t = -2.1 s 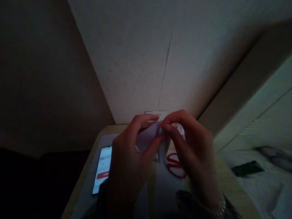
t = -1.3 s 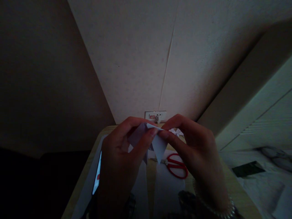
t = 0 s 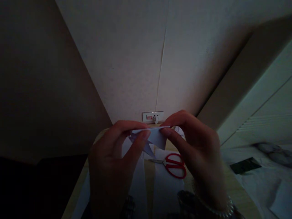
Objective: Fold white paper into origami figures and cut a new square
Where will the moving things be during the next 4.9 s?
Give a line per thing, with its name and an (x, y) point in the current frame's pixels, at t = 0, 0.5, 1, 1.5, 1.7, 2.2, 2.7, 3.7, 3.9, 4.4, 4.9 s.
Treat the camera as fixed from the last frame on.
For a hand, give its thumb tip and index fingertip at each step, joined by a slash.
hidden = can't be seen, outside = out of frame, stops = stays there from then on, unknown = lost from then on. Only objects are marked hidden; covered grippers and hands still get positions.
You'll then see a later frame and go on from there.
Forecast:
folded white origami paper: (151, 139) (151, 142) (151, 145) (151, 147) (150, 147) (149, 149) (149, 154) (149, 135) (150, 136) (142, 133) (140, 136)
left hand: (145, 128)/(148, 132) (150, 135)/(154, 139) (151, 134)/(150, 138) (148, 139)/(145, 142) (148, 137)/(147, 137) (145, 135)/(144, 145) (143, 133)/(145, 145) (152, 139)/(145, 121) (157, 141)/(149, 122) (142, 129)/(137, 129) (139, 127)/(139, 132)
right hand: (160, 127)/(164, 134) (156, 129)/(156, 136) (152, 132)/(156, 139) (152, 133)/(156, 142) (152, 133)/(157, 143) (155, 132)/(159, 142) (152, 135)/(160, 145) (156, 132)/(157, 137) (154, 132)/(161, 140) (160, 128)/(160, 128) (153, 132)/(160, 133)

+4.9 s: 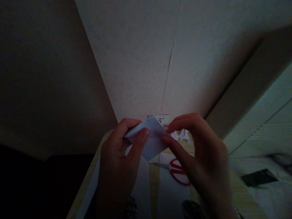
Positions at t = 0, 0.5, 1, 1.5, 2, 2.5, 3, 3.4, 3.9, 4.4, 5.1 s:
folded white origami paper: (150, 137) (164, 139) (166, 138) (161, 142) (159, 144) (158, 148) (160, 149) (158, 151) (158, 146) (161, 150) (165, 144)
left hand: (148, 128)/(148, 133) (161, 138)/(165, 136) (163, 137)/(171, 129) (154, 137)/(160, 132) (156, 139)/(163, 131) (156, 141)/(161, 131) (159, 139)/(164, 134) (161, 141)/(167, 143) (161, 135)/(156, 135) (157, 133)/(160, 135) (167, 145)/(153, 148)
right hand: (162, 134)/(169, 135) (166, 129)/(170, 132) (169, 131)/(171, 138) (168, 136)/(167, 136) (158, 136)/(165, 135) (160, 136)/(165, 137) (162, 138)/(167, 136) (164, 144)/(169, 135) (165, 137)/(168, 135) (175, 135)/(163, 139) (166, 137)/(169, 135)

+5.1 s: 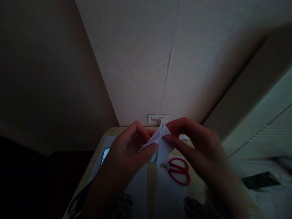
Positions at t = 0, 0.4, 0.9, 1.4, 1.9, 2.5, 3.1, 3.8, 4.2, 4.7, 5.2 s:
folded white origami paper: (160, 144) (155, 145) (150, 132) (153, 135) (143, 128) (146, 129) (143, 129) (141, 132) (139, 132) (137, 132) (140, 129)
left hand: (161, 144)/(147, 147) (160, 143)/(158, 135) (151, 129)/(142, 127) (152, 130)/(142, 124) (141, 124)/(138, 126) (145, 126)/(152, 116) (145, 128)/(145, 117) (143, 128)/(142, 118) (144, 127)/(141, 118) (142, 127)/(138, 117) (143, 126)/(137, 115)
right hand: (162, 137)/(164, 134) (160, 137)/(160, 131) (152, 141)/(158, 124) (158, 133)/(160, 134) (158, 133)/(169, 128) (155, 134)/(160, 123) (161, 136)/(157, 140) (155, 149)/(149, 155) (156, 148)/(147, 159) (156, 141)/(149, 141) (147, 138)/(152, 136)

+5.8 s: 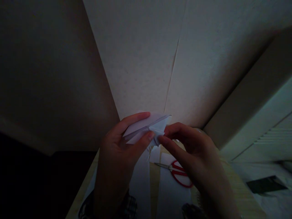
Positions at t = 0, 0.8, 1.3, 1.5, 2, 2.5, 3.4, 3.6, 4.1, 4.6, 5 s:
folded white origami paper: (150, 129) (149, 129) (152, 130) (155, 131) (156, 133) (163, 125) (173, 125) (172, 125) (173, 124) (160, 143) (154, 138)
left hand: (155, 127)/(148, 115) (159, 127)/(148, 114) (159, 128)/(153, 119) (162, 129)/(157, 120) (161, 129)/(156, 119) (151, 121)/(153, 116) (173, 141)/(150, 104) (173, 141)/(152, 108) (164, 132)/(153, 124) (157, 131)/(159, 129) (156, 127)/(143, 112)
right hand: (158, 137)/(160, 140) (157, 139)/(160, 145) (156, 138)/(162, 145) (158, 136)/(165, 149) (158, 137)/(160, 148) (166, 130)/(170, 144) (172, 126)/(176, 132) (173, 127)/(175, 131) (168, 131)/(181, 121) (176, 136)/(174, 133) (172, 135)/(164, 131)

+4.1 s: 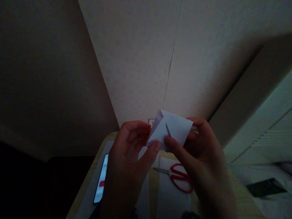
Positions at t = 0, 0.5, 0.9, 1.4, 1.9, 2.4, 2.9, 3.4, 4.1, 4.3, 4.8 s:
folded white origami paper: (169, 130) (157, 149) (151, 144) (153, 152) (156, 155) (160, 155) (161, 153) (164, 150) (163, 149) (161, 149) (162, 152)
left hand: (161, 138)/(150, 130) (154, 137)/(155, 135) (153, 133)/(140, 118) (155, 141)/(151, 136) (154, 141)/(155, 144) (163, 149)/(169, 139) (164, 146)/(168, 135) (168, 146)/(165, 133) (171, 146)/(165, 131) (173, 145)/(162, 132) (168, 142)/(163, 134)
right hand: (164, 137)/(177, 127) (172, 142)/(169, 140) (168, 141)/(161, 137) (165, 150)/(161, 149) (169, 149)/(166, 152) (166, 143)/(167, 147) (166, 137)/(173, 146) (165, 137)/(174, 138) (171, 132)/(174, 138) (168, 131)/(173, 139) (167, 133)/(171, 138)

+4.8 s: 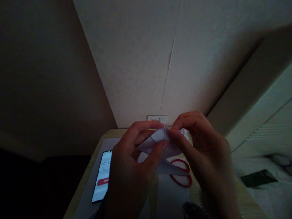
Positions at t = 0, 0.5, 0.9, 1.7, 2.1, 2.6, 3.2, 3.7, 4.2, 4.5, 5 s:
folded white origami paper: (163, 148) (166, 152) (166, 151) (164, 150) (167, 157) (166, 158) (165, 158) (168, 155) (167, 151) (168, 149) (154, 116)
left hand: (170, 138)/(164, 129) (172, 140)/(162, 126) (167, 135)/(168, 141) (169, 140)/(166, 136) (174, 148)/(165, 128) (168, 149)/(166, 139) (167, 145)/(169, 149) (165, 142)/(165, 149) (166, 136)/(166, 140) (161, 137)/(157, 139) (152, 128)/(143, 131)
right hand: (169, 128)/(173, 134) (171, 133)/(175, 141) (172, 134)/(178, 144) (169, 131)/(172, 139) (170, 132)/(177, 145) (167, 132)/(175, 144) (164, 138)/(169, 148) (164, 140)/(173, 148) (163, 138)/(174, 147) (163, 144)/(169, 146) (198, 122)/(205, 110)

